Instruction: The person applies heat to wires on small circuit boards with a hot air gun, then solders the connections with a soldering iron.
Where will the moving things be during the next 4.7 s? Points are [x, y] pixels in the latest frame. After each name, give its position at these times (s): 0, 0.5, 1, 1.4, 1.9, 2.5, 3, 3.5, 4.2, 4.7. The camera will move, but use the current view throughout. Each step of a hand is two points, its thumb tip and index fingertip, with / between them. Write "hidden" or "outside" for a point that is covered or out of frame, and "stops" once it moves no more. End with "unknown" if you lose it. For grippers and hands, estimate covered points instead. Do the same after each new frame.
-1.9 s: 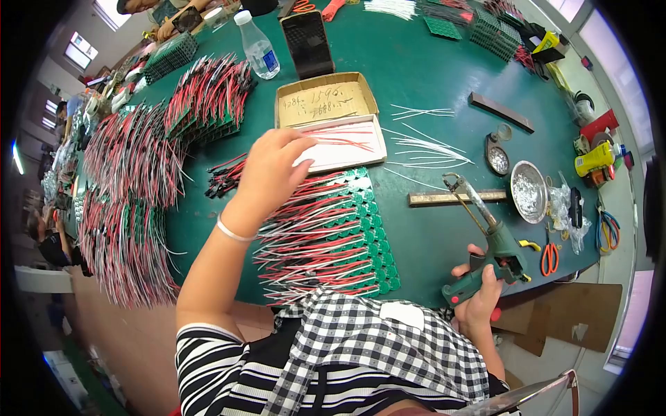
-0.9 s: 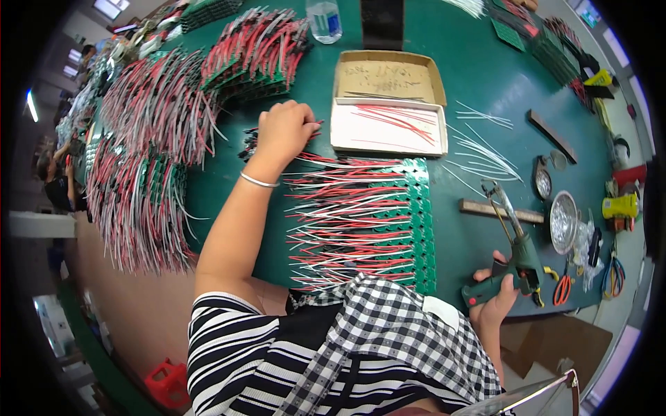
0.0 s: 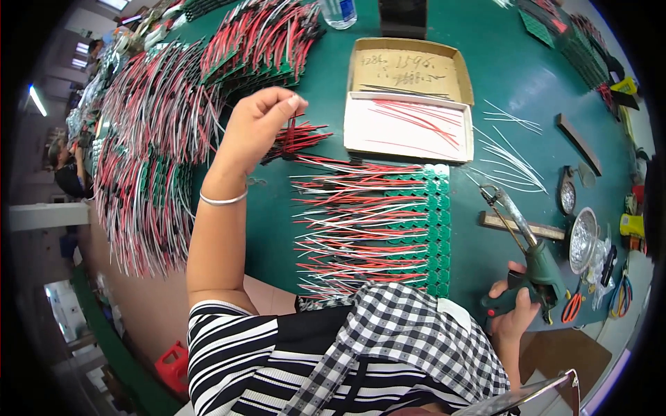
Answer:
green soldering gun: [538, 262] [541, 252] [539, 259] [518, 263] [508, 267] [502, 269] [520, 268] [515, 271] [504, 269] [525, 273]
red wires with black connectors: [293, 116] [237, 110] [396, 191] [407, 207] hidden hidden [417, 213] hidden hidden hidden
left hand: [295, 100]/[302, 105] [219, 63]/[238, 55] [405, 201]/[412, 196] [416, 207]/[421, 201] [417, 212]/[429, 205] [420, 214]/[427, 207] [421, 214]/[430, 208] [417, 220]/[425, 208] stops
right hand: [524, 289]/[528, 261] [529, 283]/[533, 254] [524, 286]/[528, 262] [506, 294]/[506, 273] [496, 296]/[502, 273] [492, 297]/[496, 279] [501, 299]/[509, 275] [500, 300]/[506, 279] [496, 297]/[501, 274] [505, 305]/[511, 281]

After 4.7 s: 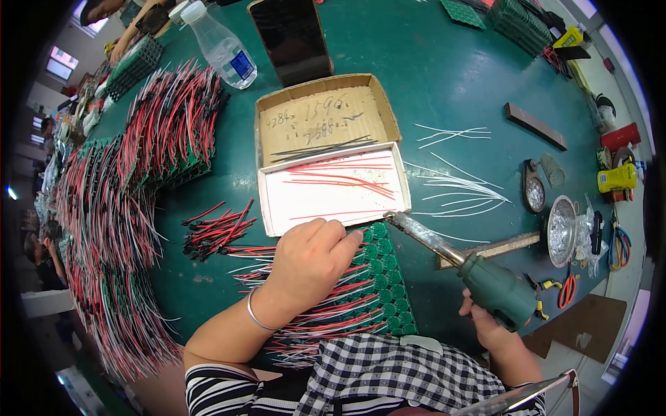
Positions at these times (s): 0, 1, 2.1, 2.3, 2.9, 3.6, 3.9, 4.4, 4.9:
green soldering gun: [479, 274] [466, 297] [458, 294] [457, 295] [466, 292] [457, 291] [482, 282] [492, 262] [497, 257]
red wires with black connectors: hidden hidden hidden hidden hidden hidden hidden [254, 185] [210, 167]
left hand: [348, 249]/[355, 237] [353, 261]/[363, 250] [354, 258]/[363, 252] [354, 258]/[363, 251] [354, 258]/[363, 250] [355, 254]/[363, 246] [355, 255]/[360, 250] [260, 182]/[250, 182] [217, 172]/[205, 167]
right hand: [462, 310]/[464, 285] [452, 326]/[451, 313] [449, 321]/[449, 304] [447, 322]/[448, 304] [452, 322]/[449, 305] [445, 326]/[445, 307] [466, 318]/[469, 291] [481, 299]/[490, 269] [485, 296]/[490, 266]

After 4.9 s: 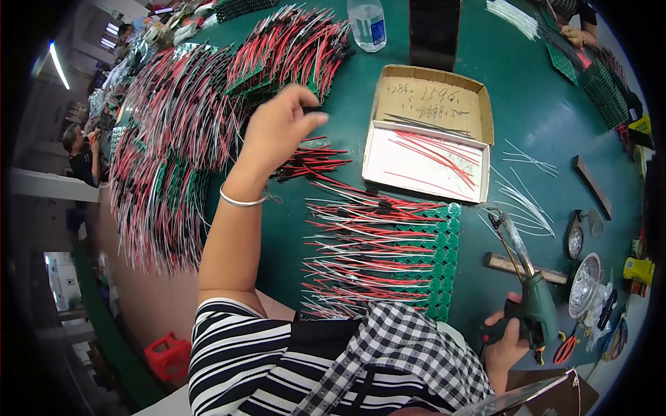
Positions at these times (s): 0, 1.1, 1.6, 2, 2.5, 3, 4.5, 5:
green soldering gun: [534, 288] [497, 318] [488, 314] [485, 314] [494, 316] [484, 313] [503, 317] [570, 364]
red wires with black connectors: [312, 114] [433, 223] [434, 224] [434, 223] [434, 222] [433, 222] [432, 220] hidden
left hand: [318, 121]/[307, 113] [421, 247]/[431, 244] [421, 247]/[432, 245] unknown
right hand: [515, 319]/[525, 296] [476, 339]/[476, 329] [475, 333]/[476, 321] [475, 332]/[475, 323] [476, 336]/[479, 320] [468, 335]/[472, 322] [482, 336]/[488, 317] [561, 353]/[571, 343]

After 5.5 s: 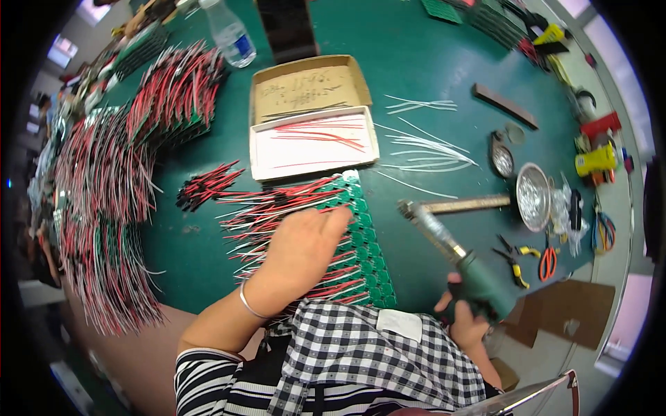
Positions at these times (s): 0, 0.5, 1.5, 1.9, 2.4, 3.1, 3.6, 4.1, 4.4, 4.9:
green soldering gun: [475, 274] [452, 287] [449, 291] [455, 287] [450, 285] [475, 267] [474, 269] [470, 267] [473, 268] [467, 279]
red wires with black connectors: hidden hidden hidden hidden hidden hidden hidden [245, 169] [216, 146] [329, 199]
left hand: [334, 234]/[345, 215] [344, 243]/[350, 237] [349, 244]/[346, 243] [347, 242]/[350, 238] [344, 242]/[348, 235] [346, 237]/[348, 230] [245, 148]/[238, 149] [247, 167]/[240, 163] [208, 118]/[203, 121] [306, 216]/[326, 201]
right hand: [458, 301]/[463, 275] [438, 312]/[436, 300] [439, 315]/[440, 301] [438, 311]/[437, 300] [436, 313]/[435, 299] [458, 303]/[464, 271] [457, 303]/[461, 273] [456, 303]/[459, 272] [458, 303]/[461, 271] [453, 303]/[451, 283]

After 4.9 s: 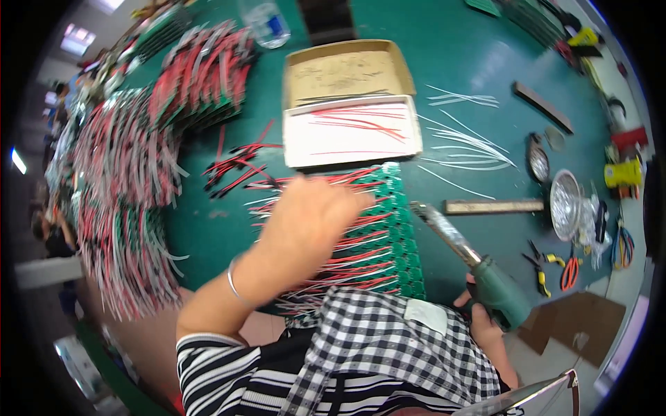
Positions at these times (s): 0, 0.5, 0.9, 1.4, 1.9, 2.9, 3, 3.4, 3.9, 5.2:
green soldering gun: [488, 278] [473, 296] [464, 295] [461, 294] [472, 295] [487, 290] [498, 284] [467, 288] [477, 286] [468, 306]
red wires with black connectors: [364, 190] [382, 219] [382, 220] [381, 221] [382, 221] [381, 219] [381, 219] [381, 219] [380, 219] hidden
left hand: [340, 206]/[361, 193] [375, 244]/[385, 238] stops
right hand: [473, 301]/[472, 281] [462, 316]/[459, 304] [457, 319]/[455, 307] [455, 318]/[454, 306] [461, 311]/[458, 310] [460, 315]/[463, 299] [474, 309]/[475, 289] [458, 311]/[457, 299] [457, 314]/[458, 300] [456, 328]/[455, 317]

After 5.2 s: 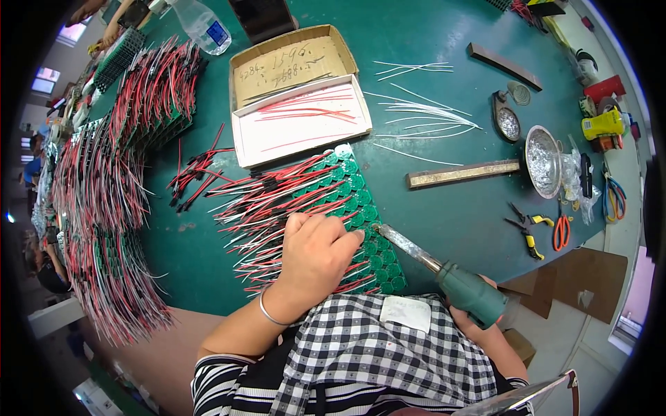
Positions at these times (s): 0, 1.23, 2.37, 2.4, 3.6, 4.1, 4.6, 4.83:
green soldering gun: [456, 280] [463, 271] [447, 279] [448, 279] [482, 251] [483, 249] [478, 260] [459, 281]
red wires with black connectors: hidden hidden hidden hidden [238, 141] [221, 132] [223, 150] [352, 228]
left hand: [351, 242]/[359, 237] [351, 241]/[358, 236] [354, 240]/[356, 236] [354, 240]/[356, 237] [241, 146]/[238, 138] [232, 164]/[226, 157] [219, 148]/[219, 145] [335, 243]/[341, 239]
right hand: [447, 305]/[444, 294] [448, 297]/[447, 284] [441, 304]/[443, 288] [441, 304]/[443, 289] [468, 285]/[479, 255] [471, 284]/[480, 253] [467, 290]/[474, 261] [445, 307]/[445, 292]

